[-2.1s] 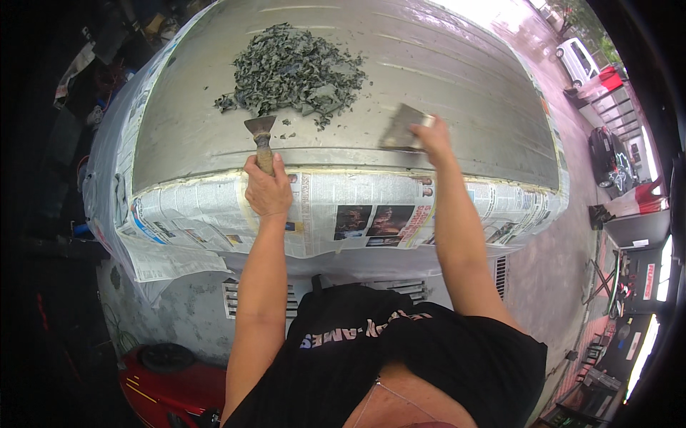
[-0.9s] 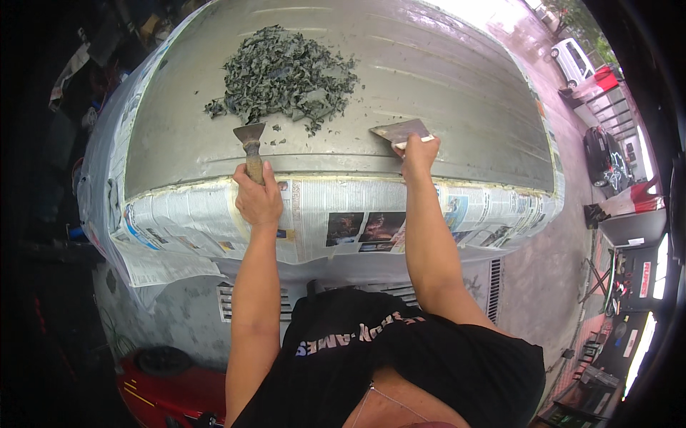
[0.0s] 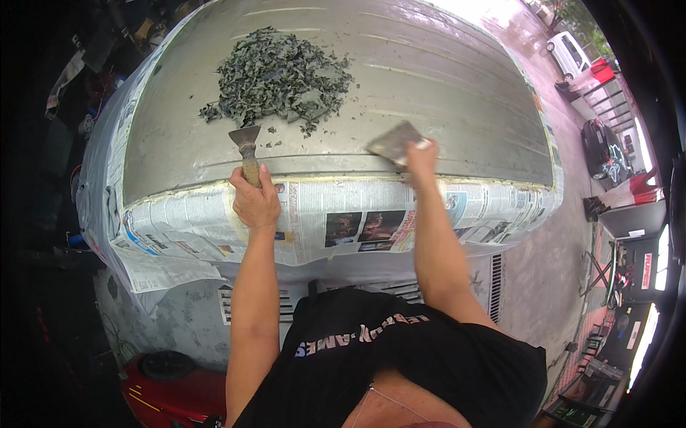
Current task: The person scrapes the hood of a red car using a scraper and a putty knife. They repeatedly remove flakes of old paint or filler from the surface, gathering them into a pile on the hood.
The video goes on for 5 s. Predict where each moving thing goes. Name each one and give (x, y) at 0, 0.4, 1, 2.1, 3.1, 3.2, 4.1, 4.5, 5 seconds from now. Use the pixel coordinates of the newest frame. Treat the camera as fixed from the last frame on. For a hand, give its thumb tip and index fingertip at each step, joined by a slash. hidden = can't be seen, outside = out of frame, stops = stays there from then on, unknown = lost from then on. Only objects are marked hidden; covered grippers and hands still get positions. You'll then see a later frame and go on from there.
narrow scraper with wooden handle: (248, 154) (277, 139) (262, 141) (239, 157) (237, 154) stops
wide putty knife with white grip: (399, 144) (388, 128) (376, 68) (378, 71) (499, 171) (489, 172) (497, 148) (501, 141) (334, 126)
left hand: (264, 167)/(243, 168) (285, 163)/(266, 155) (273, 163)/(258, 158) (255, 171)/(235, 172) (254, 167)/(233, 169) stops
right hand: (408, 143)/(421, 139) (395, 126)/(395, 128) (394, 68)/(396, 66) (383, 80)/(392, 66) (502, 172)/(502, 172) (493, 174)/(494, 175) (497, 163)/(502, 152) (497, 152)/(500, 142) (345, 150)/(349, 133)

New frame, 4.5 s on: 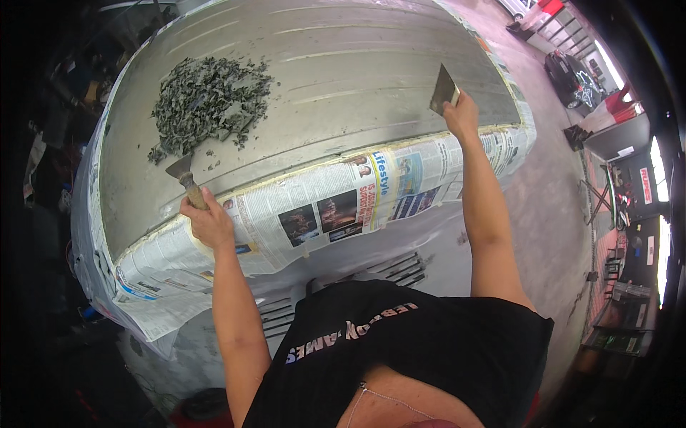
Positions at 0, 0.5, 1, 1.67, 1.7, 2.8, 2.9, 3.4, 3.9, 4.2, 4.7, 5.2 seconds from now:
wide putty knife with white grip: (445, 91) (259, 129) (402, 106) (372, 132) (373, 135) (261, 17) outside (306, 80) (363, 132) (344, 135) (335, 139) (282, 103)
right hand: (443, 103)/(445, 92) (276, 147)/(275, 130) (403, 106)/(407, 102) (379, 133)/(376, 131) (377, 132)/(375, 131) (264, 18)/(271, 11) outside (305, 81)/(307, 71) (370, 130)/(371, 120) (349, 143)/(352, 136) (339, 147)/(346, 136) (280, 112)/(288, 105)

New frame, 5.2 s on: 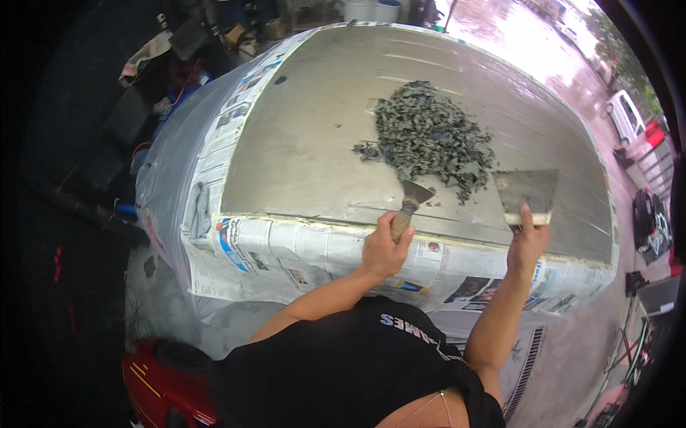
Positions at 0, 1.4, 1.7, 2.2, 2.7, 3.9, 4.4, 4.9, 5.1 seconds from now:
narrow scraper with wooden handle: (408, 208) (405, 99) (414, 104) (435, 123) (411, 117) (367, 120) (314, 160) (367, 172) (351, 173)
wide putty knife with white grip: (526, 195) (497, 121) (480, 135) (468, 138) (489, 128) (484, 141) (521, 185) (507, 184) (506, 204)
left hand: (407, 229)/(390, 214) (402, 112)/(392, 97) (409, 119)/(401, 104) (426, 141)/(420, 124) (386, 121)/(398, 112) (361, 139)/(351, 127) (319, 179)/(307, 175) (364, 192)/(351, 183) (351, 192)/(338, 184)
right hand: (525, 202)/(526, 197) (504, 130)/(509, 125) (494, 134)/(488, 127) (483, 134)/(482, 135) (501, 119)/(497, 109) (495, 138)/(497, 136) (528, 186)/(527, 186) (510, 188)/(512, 190) (513, 205)/(514, 206)

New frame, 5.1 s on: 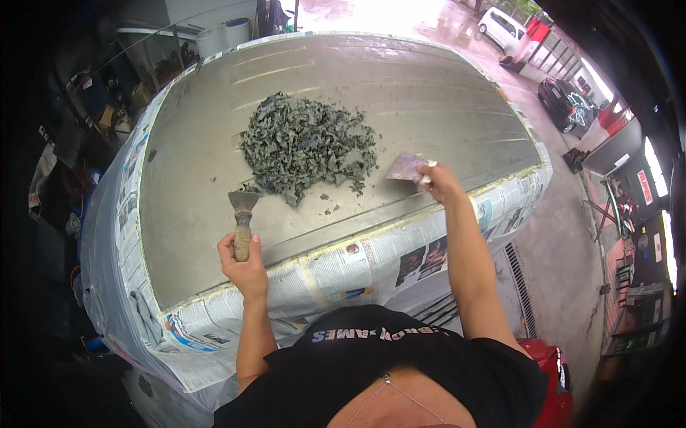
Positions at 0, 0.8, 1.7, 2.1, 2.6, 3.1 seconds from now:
narrow scraper with wooden handle: (243, 220) (238, 239) (316, 241) (320, 246) stops
wide putty knife with white grip: (411, 169) (413, 128) (371, 211) stops
left hand: (254, 237)/(239, 235) (249, 253)/(238, 250) (318, 253)/(303, 245) (306, 257)/(295, 251) (302, 255)/(282, 234) (297, 248)/(273, 224)
right hand: (418, 167)/(420, 166) (418, 137)/(423, 128) (407, 232)/(409, 231) (461, 294)/(463, 297) (429, 380)/(424, 384) (438, 386)/(437, 388)

